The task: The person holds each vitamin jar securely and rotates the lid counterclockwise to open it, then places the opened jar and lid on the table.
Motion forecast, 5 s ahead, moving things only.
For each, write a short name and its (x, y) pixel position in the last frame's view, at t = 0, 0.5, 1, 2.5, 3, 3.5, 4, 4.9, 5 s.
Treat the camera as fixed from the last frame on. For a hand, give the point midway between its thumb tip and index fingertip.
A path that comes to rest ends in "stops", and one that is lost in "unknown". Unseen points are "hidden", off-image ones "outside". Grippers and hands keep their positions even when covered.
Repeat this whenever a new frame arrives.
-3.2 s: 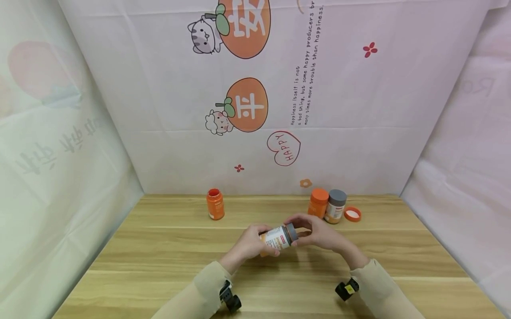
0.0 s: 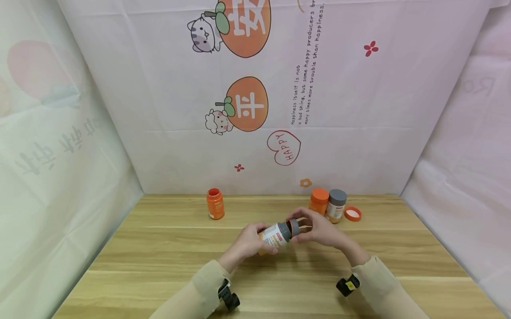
gray vitamin jar with white label: (274, 237) (271, 235) (266, 232) (247, 225) (239, 224) (235, 224) (229, 223) (219, 223) (218, 223)
gray lid with orange inner rim: (294, 227) (295, 224) (298, 224) (316, 224) (323, 225) (331, 227) (339, 227) (347, 228) (348, 228)
left hand: (281, 240) (279, 238) (275, 235) (255, 227) (249, 226) (243, 225) (237, 224) (226, 222) (225, 222)
right hand: (296, 229) (297, 223) (300, 224) (317, 225) (324, 225) (333, 226) (340, 225) (348, 228) (349, 228)

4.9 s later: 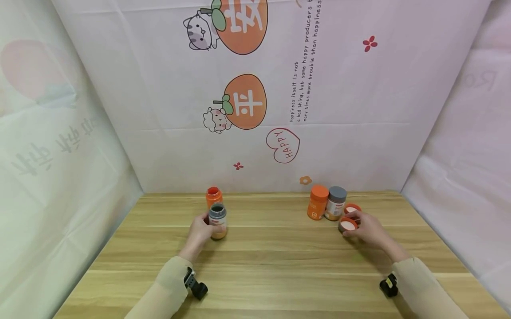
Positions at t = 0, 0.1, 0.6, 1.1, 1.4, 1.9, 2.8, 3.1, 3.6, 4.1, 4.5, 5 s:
gray vitamin jar with white label: (218, 222) (217, 222) (213, 221) (211, 219) (210, 218) stops
gray lid with orange inner rim: (347, 226) (348, 226) (355, 225) stops
left hand: (226, 221) (225, 221) (221, 219) (218, 218) (218, 218) (218, 218) (218, 216) (216, 218) (211, 224) (214, 232) (222, 233) (235, 229)
right hand: (348, 225) (349, 226) (357, 225) (360, 224) (361, 224) (365, 225) (364, 224) (365, 224) (368, 226) (371, 230) (370, 235) (361, 233)

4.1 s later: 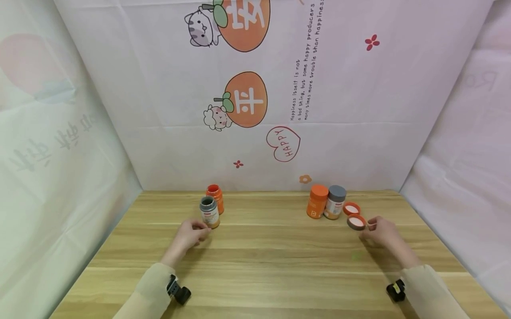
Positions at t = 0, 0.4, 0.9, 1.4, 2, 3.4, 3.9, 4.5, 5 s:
left hand: (214, 230) (221, 231) (235, 227) (251, 219) (269, 212) (296, 204) (303, 204) (311, 204) (321, 202)
right hand: (370, 229) (369, 234) (360, 232) (352, 232) (344, 232) (334, 230) (332, 228) (328, 228) (327, 228)

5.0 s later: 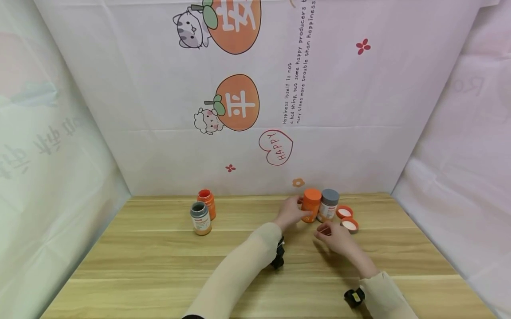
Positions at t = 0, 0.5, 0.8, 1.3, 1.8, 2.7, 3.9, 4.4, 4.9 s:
orange vitamin jar with orange lid: (311, 206) (311, 206) (307, 206) (297, 207) (291, 209) (281, 213) (277, 228) (278, 235) (278, 236)
left hand: (315, 206) (317, 206) (314, 208) (304, 210) (297, 212) (288, 215) (281, 233) (284, 239) (286, 240)
right hand: (321, 232) (321, 231) (320, 232) (317, 231) (313, 229) (307, 222) (296, 212) (288, 217) (287, 223)

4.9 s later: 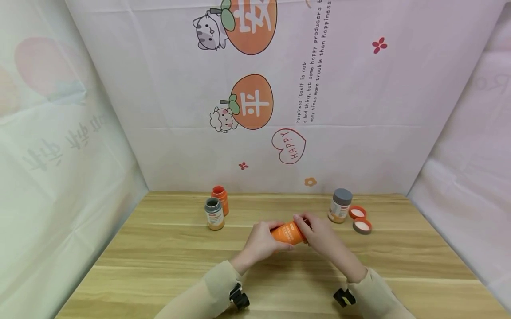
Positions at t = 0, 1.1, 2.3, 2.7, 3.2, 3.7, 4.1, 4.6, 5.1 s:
right hand: (299, 220) (302, 225) (303, 224) (302, 220) (303, 218) (302, 220) (302, 221) (302, 225) (305, 236)

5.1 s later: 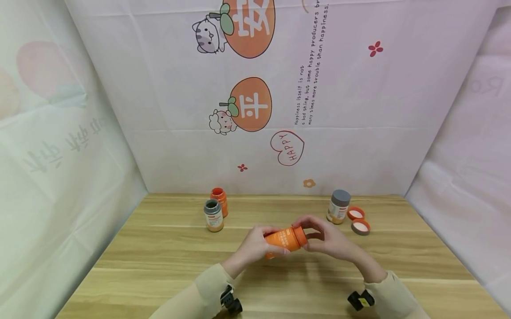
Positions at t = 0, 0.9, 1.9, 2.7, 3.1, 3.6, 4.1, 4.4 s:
right hand: (303, 236) (304, 221) (304, 225) (303, 231) (304, 235) (304, 231) (304, 221) (304, 222)

